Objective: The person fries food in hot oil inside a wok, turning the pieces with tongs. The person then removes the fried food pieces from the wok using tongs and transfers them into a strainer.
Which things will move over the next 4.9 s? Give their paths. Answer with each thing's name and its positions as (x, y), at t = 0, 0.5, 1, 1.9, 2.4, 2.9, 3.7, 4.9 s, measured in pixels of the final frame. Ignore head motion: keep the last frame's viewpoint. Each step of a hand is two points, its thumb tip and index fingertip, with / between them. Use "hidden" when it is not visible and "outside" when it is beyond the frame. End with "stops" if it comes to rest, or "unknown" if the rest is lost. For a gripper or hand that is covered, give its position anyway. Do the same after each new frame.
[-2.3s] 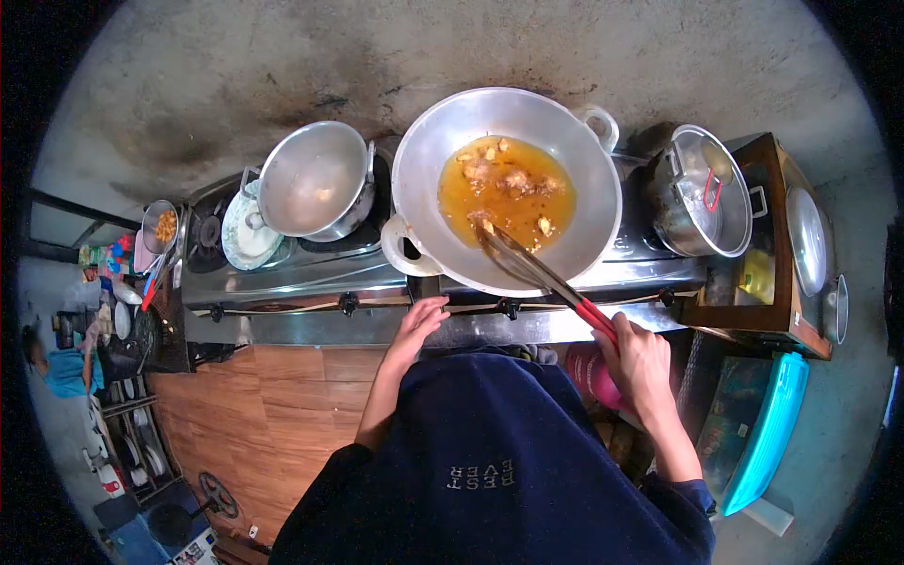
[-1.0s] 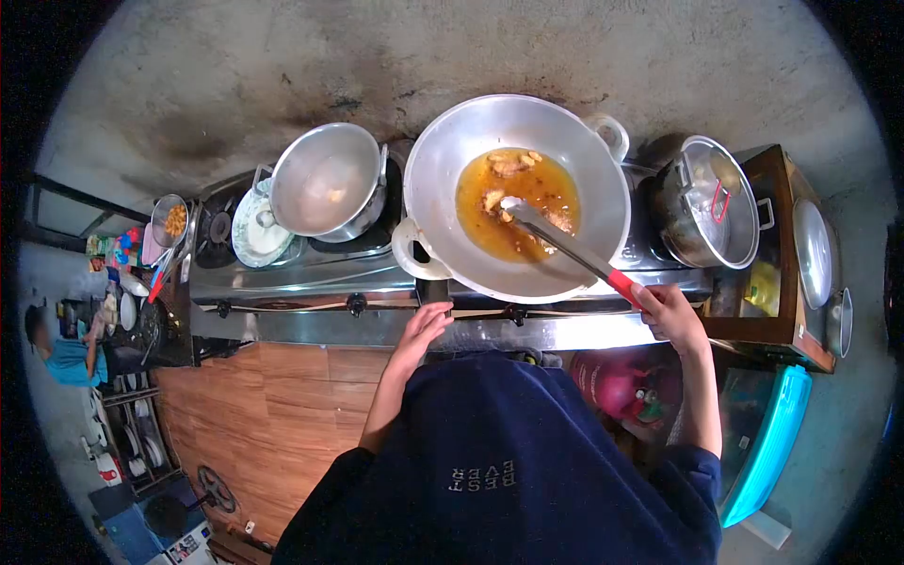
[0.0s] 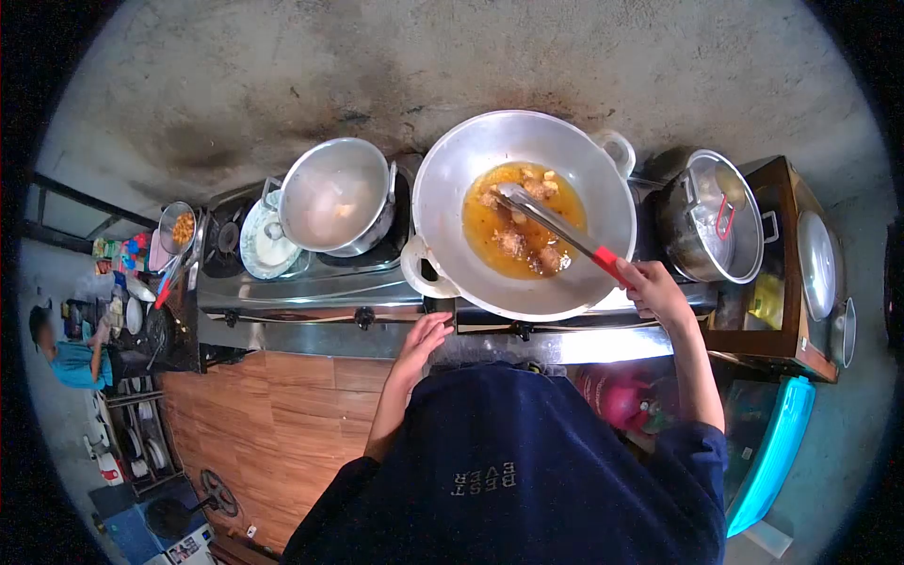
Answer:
metal tongs with red handles: (572, 234) (581, 251) (565, 223) (590, 233) (604, 234) (604, 251) (598, 266) (567, 293)
left hand: (442, 325)/(448, 316) (444, 323)/(451, 314) (442, 326)/(448, 316) (447, 326)/(452, 317) (450, 329)/(454, 319) (453, 329)/(455, 320) (458, 337)/(459, 326) (395, 359)/(402, 349)
right hand: (619, 260)/(626, 288) (631, 278)/(638, 306) (611, 248)/(616, 278) (641, 274)/(646, 293) (655, 281)/(661, 295) (656, 299)/(657, 326) (651, 313)/(656, 327) (618, 353)/(609, 380)

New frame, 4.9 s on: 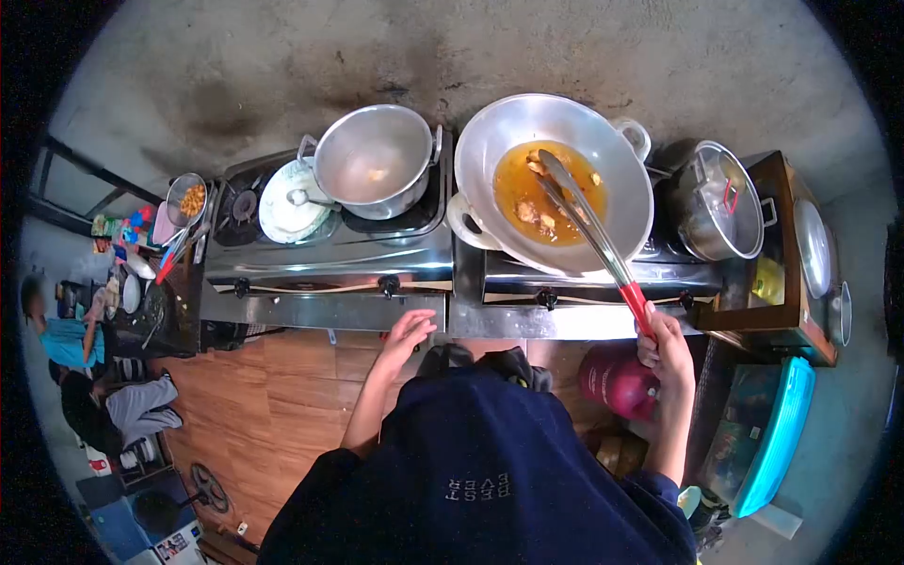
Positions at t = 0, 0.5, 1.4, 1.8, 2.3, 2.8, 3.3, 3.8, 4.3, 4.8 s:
metal tongs with red handles: (603, 249) (610, 250) (170, 207) (175, 209) (173, 196) (460, 209) (652, 245) (616, 230) (612, 237) (595, 251)
golden fried food piece: (537, 167) (548, 170) (125, 208) hidden hidden hidden hidden hidden hidden hidden
left hand: (428, 321)/(432, 314) (454, 369)/(459, 359) (333, 391)/(338, 380) (254, 396)/(261, 390) (244, 378)/(253, 372) (321, 344)/(332, 339) (434, 352)/(443, 349) (429, 337)/(437, 336) (430, 339)/(439, 336) (435, 342)/(444, 338)
right hand: (652, 303)/(644, 331) (651, 306)/(657, 322) (186, 199)/(206, 220) (182, 212)/(195, 208) (179, 203)/(199, 203) (533, 318)/(526, 335) (690, 281)/(702, 306) (661, 255)/(666, 286) (657, 257)/(664, 286) (642, 274)/(647, 302)

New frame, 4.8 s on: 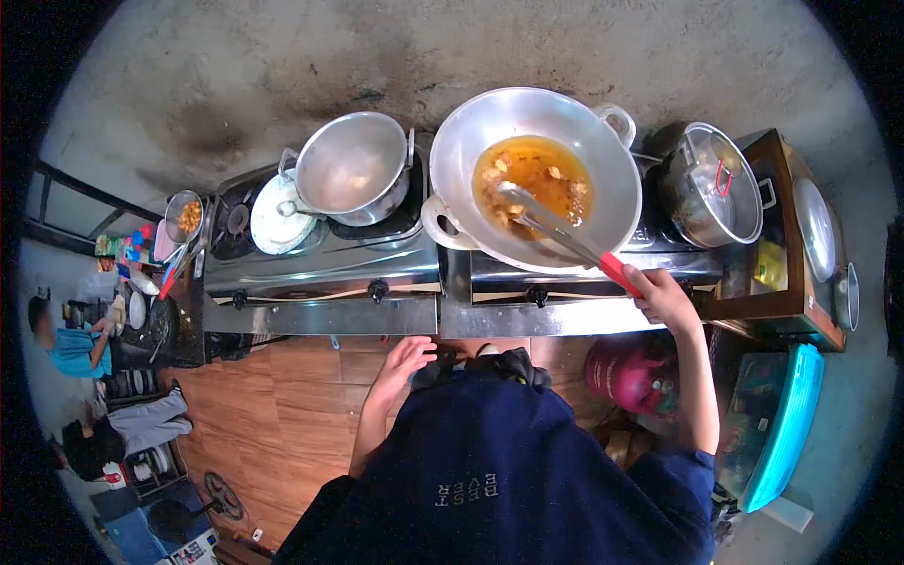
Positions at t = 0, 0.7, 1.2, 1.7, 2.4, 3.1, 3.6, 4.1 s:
metal tongs with red handles: (576, 244) (576, 233) (564, 210) (567, 207) (583, 225) (571, 229) (587, 237) (592, 244)
left hand: (420, 344)/(430, 340) (418, 346)/(428, 341) (421, 345)/(431, 341) (427, 343)/(437, 339) (439, 337)/(448, 334) (440, 345)/(448, 341) (451, 345)/(459, 342) (459, 340)/(466, 336)
right hand: (627, 267)/(635, 296) (625, 257)/(627, 288) (609, 231)/(609, 254) (621, 242)/(627, 263) (639, 268)/(649, 285) (634, 276)/(645, 290) (639, 284)/(648, 297) (641, 292)/(649, 303)

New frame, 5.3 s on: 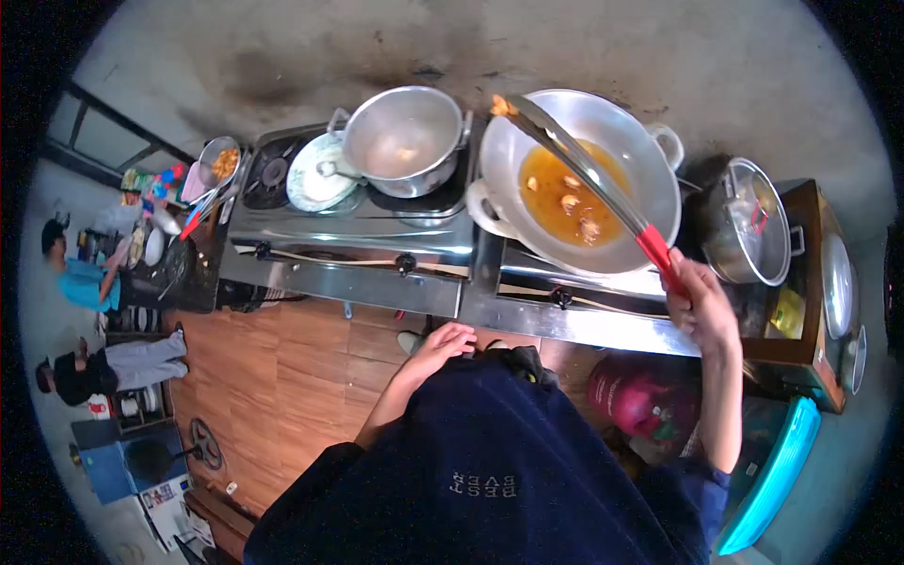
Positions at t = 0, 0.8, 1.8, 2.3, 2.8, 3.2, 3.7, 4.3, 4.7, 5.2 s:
metal tongs with red handles: (607, 194) (215, 149) (186, 147) (388, 97) (662, 245) (649, 232) (628, 228) (624, 219) (638, 216) (646, 218)
golden fried food piece: (501, 106) (188, 158) hidden hidden hidden hidden hidden hidden hidden hidden
small golden fried food piece: hidden hidden hidden hidden (575, 175) (575, 175) (575, 175) (578, 170) (574, 161) (572, 157)
left hand: (464, 334)/(473, 331) (275, 337)/(289, 334) (259, 316)/(271, 314) (335, 307)/(349, 310) (471, 329)/(481, 330) (485, 341)/(492, 341) stops
right hand: (675, 251)/(671, 283) (226, 139)/(240, 146) (192, 139)/(210, 141) (427, 110)/(448, 195) (692, 297)/(703, 312) (669, 273)/(686, 281) (650, 266)/(666, 271) (651, 258)/(662, 263) (682, 259)/(687, 272) (692, 260)/(689, 283)

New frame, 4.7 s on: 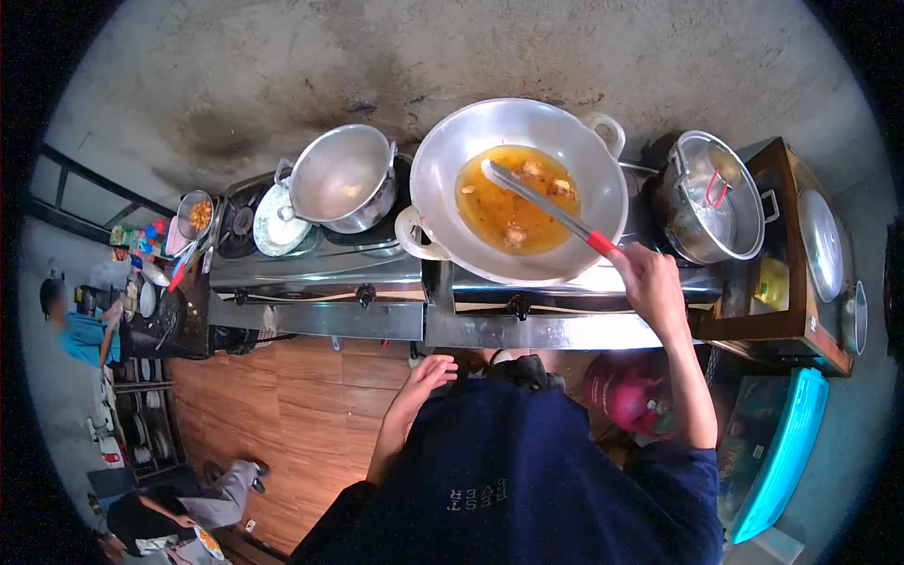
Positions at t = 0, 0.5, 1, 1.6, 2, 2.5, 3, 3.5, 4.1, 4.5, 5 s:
metal tongs with red handles: (562, 216) (577, 215) (582, 215) (579, 214) (575, 218) (578, 229) (554, 206) (195, 213) (174, 224) (165, 216) (259, 225)
small golden fried food piece: (490, 172) (492, 168) (499, 170) (494, 167) (488, 169) (492, 172) (456, 134) (177, 189) hidden hidden hidden
left hand: (442, 362)/(452, 360) (441, 367)/(450, 363) (448, 371)/(456, 368) (450, 371)/(457, 368) (447, 368)/(455, 364) (443, 369)/(450, 364) (421, 360)/(432, 357) (291, 371)/(304, 368) (236, 386)/(248, 385) (233, 368)/(246, 368) (283, 348)/(297, 353)
right hand: (617, 253)/(628, 265) (633, 251)/(637, 276) (642, 248)/(648, 272) (639, 251)/(644, 276) (636, 256)/(640, 276) (637, 272)/(645, 286) (623, 258)/(619, 288) (218, 220)/(234, 245) (179, 224)/(192, 218) (173, 219)/(189, 217) (255, 294)/(280, 319)

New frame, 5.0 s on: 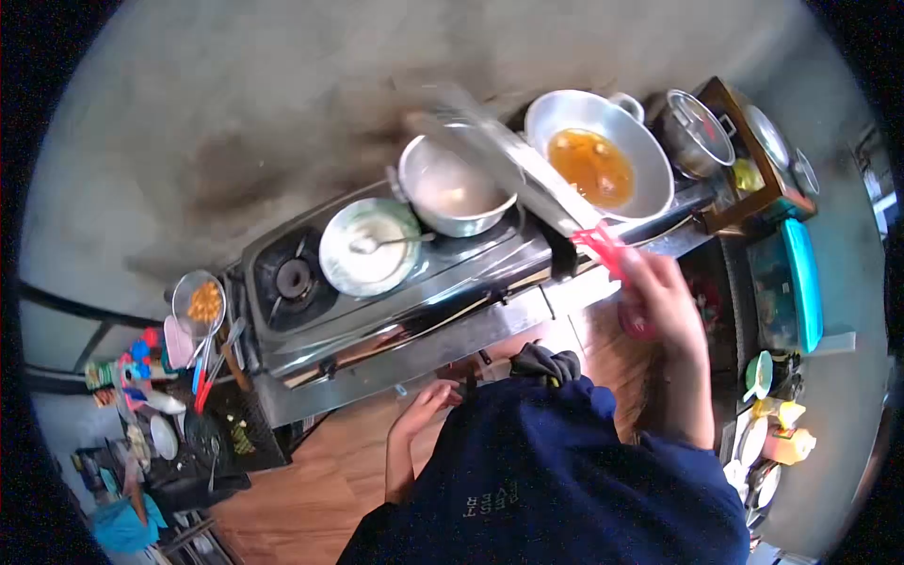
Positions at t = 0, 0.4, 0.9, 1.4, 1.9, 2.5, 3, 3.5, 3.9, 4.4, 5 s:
metal tongs with red handles: (544, 198) (682, 198) (663, 202) (656, 203) (655, 200) (661, 204) (663, 207) (656, 205) (656, 198) (637, 180) (643, 185)
browned fried food piece: (616, 192) (616, 192) (608, 180) (593, 186) (587, 191) (587, 194) (584, 193) (581, 189) (586, 185) (561, 171) (566, 168)
left hand: (447, 387)/(458, 386) (542, 334)/(547, 335) (577, 327)/(579, 329) stops
right hand: (624, 249)/(613, 279) (715, 222)/(722, 231) (696, 221)/(703, 224) (687, 224)/(694, 226) (686, 217)/(691, 226) (693, 216)/(698, 227) (694, 217)/(700, 229) (690, 215)/(695, 227) (690, 210)/(693, 221) (668, 189)/(666, 197) (677, 195)/(675, 201)

